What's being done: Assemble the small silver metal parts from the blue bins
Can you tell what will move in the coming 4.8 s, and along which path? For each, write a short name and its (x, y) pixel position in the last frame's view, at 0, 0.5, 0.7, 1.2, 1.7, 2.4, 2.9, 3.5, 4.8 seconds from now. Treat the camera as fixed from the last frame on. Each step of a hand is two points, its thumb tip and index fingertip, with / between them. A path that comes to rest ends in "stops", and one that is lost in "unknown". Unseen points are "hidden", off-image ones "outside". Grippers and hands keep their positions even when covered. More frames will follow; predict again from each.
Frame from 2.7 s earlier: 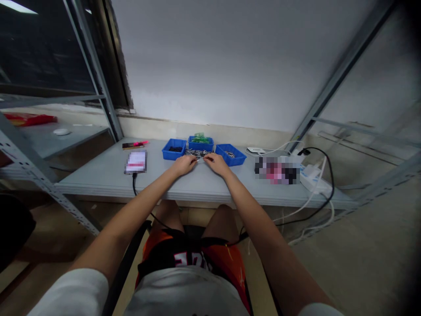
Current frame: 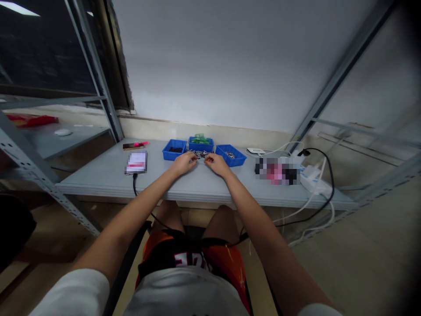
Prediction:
left hand: (196, 161)/(197, 160) (196, 159)/(197, 160) (194, 158)/(196, 151) (193, 164)/(195, 163) (193, 163)/(195, 163) (193, 164)/(194, 165) (193, 164)/(194, 164) (195, 164)/(196, 165) (194, 168)/(199, 167)
right hand: (206, 162)/(205, 162) (204, 164)/(201, 165) (209, 155)/(206, 155) (205, 163)/(204, 160) (198, 163)/(194, 161) (201, 161)/(198, 159) (202, 162)/(198, 161) (201, 164)/(195, 165) (206, 163)/(201, 162)

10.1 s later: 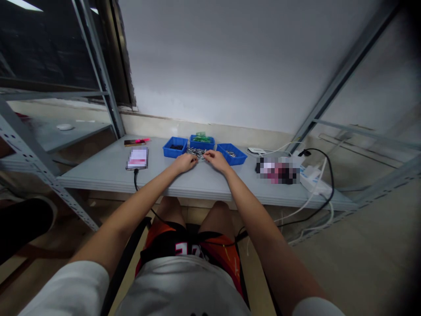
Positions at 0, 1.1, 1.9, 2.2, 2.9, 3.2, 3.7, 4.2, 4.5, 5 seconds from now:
left hand: (197, 162)/(197, 163) (200, 159)/(201, 159) (197, 161)/(202, 160) (198, 159)/(201, 158) (196, 155)/(197, 154) stops

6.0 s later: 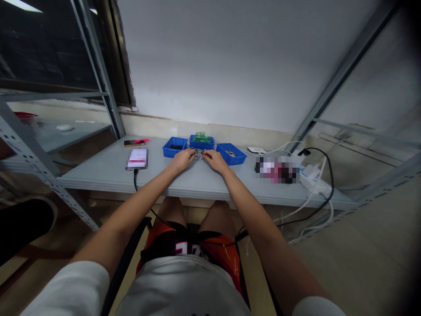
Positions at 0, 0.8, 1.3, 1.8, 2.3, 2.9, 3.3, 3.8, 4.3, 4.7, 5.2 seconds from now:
bunch of small silver metal parts: (204, 154) (204, 155) (204, 157) (227, 151) (231, 152) stops
right hand: (203, 155)/(201, 157) (203, 155)/(201, 157) (203, 159)/(200, 159) (220, 150)/(225, 144) (225, 152)/(232, 143) (228, 150)/(226, 150) (203, 161)/(200, 159) (198, 163)/(195, 162) (202, 162)/(197, 162) (199, 163)/(196, 163) (201, 160)/(200, 163)

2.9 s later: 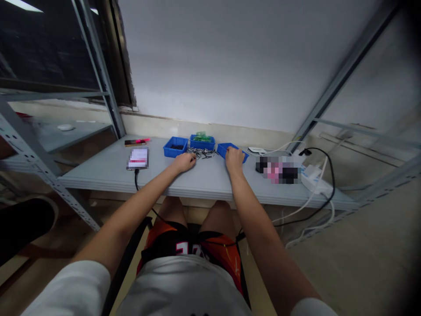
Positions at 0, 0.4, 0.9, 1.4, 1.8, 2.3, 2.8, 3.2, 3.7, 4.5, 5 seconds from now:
right hand: (229, 150)/(227, 150) (204, 161)/(201, 159) (199, 163)/(196, 162) (202, 162)/(197, 162) (200, 162)/(196, 163) (202, 160)/(200, 163) (200, 159)/(198, 159) (193, 166)/(193, 166) (202, 159)/(198, 157) (204, 155)/(202, 156) (199, 164)/(197, 164)

